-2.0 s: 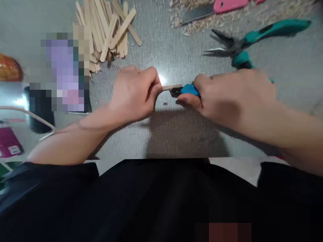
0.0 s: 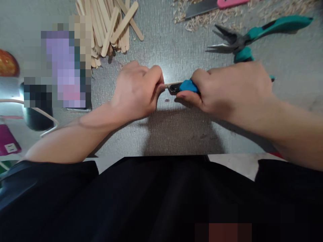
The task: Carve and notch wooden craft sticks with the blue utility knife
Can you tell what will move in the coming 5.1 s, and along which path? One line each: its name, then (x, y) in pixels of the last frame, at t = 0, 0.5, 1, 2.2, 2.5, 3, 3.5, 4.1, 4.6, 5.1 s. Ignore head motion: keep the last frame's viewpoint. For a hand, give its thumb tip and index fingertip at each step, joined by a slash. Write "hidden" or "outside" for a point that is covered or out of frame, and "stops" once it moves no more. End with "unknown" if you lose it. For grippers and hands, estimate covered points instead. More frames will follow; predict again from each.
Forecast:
blue utility knife: (191, 87) (189, 89) (191, 88) (190, 88) (189, 88) (189, 89) (191, 88) (206, 77) (228, 25) (191, 32)
wooden craft stick: (168, 85) (167, 85) (168, 85) (167, 85) (167, 85) (167, 85) (167, 84) (164, 73) (154, 74) (159, 71)
left hand: (171, 89)/(157, 90) (171, 89)/(156, 90) (170, 89)/(156, 91) (167, 84)/(156, 88) (166, 82)/(154, 87) (168, 86)/(155, 88) (164, 86)/(155, 89) (165, 71)/(157, 82) (166, 99)/(159, 81) (170, 82)/(157, 75)
right hand: (176, 94)/(192, 88) (175, 94)/(189, 88) (178, 95)/(195, 89) (175, 98)/(200, 90) (174, 98)/(199, 90) (175, 98)/(200, 91) (177, 98)/(202, 93) (178, 89)/(193, 78) (165, 15)/(190, 61) (139, 46)/(170, 68)

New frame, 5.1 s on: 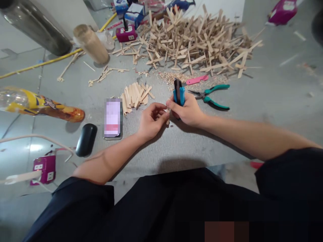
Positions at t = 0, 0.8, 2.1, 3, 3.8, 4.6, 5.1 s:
blue utility knife: (178, 96) (177, 119) (179, 118) (181, 123) stops
wooden craft stick: (167, 110) (160, 105) (162, 107) stops
left hand: (174, 114)/(166, 112) (167, 105)/(160, 106) (167, 111)/(163, 105) (169, 115)/(168, 107) (167, 114)/(167, 104) (167, 112)/(167, 106) (167, 112)/(164, 103)
right hand: (160, 102)/(172, 108) (162, 110)/(168, 115) (166, 113)/(172, 116) (166, 115)/(173, 118) (164, 115)/(172, 118) (163, 114)/(171, 118) (166, 112)/(173, 115)

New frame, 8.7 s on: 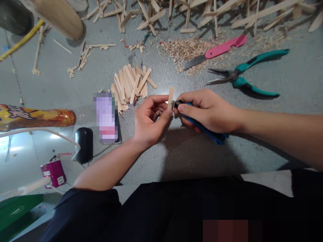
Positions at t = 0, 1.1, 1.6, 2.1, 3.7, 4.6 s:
blue utility knife: (199, 124) hidden hidden (267, 123) (194, 120) (192, 130)
left hand: (181, 110)/(170, 101) (176, 105)/(166, 96) (172, 107)/(170, 98) (175, 106)/(168, 101) (179, 106)/(168, 112) (166, 103)/(164, 109)

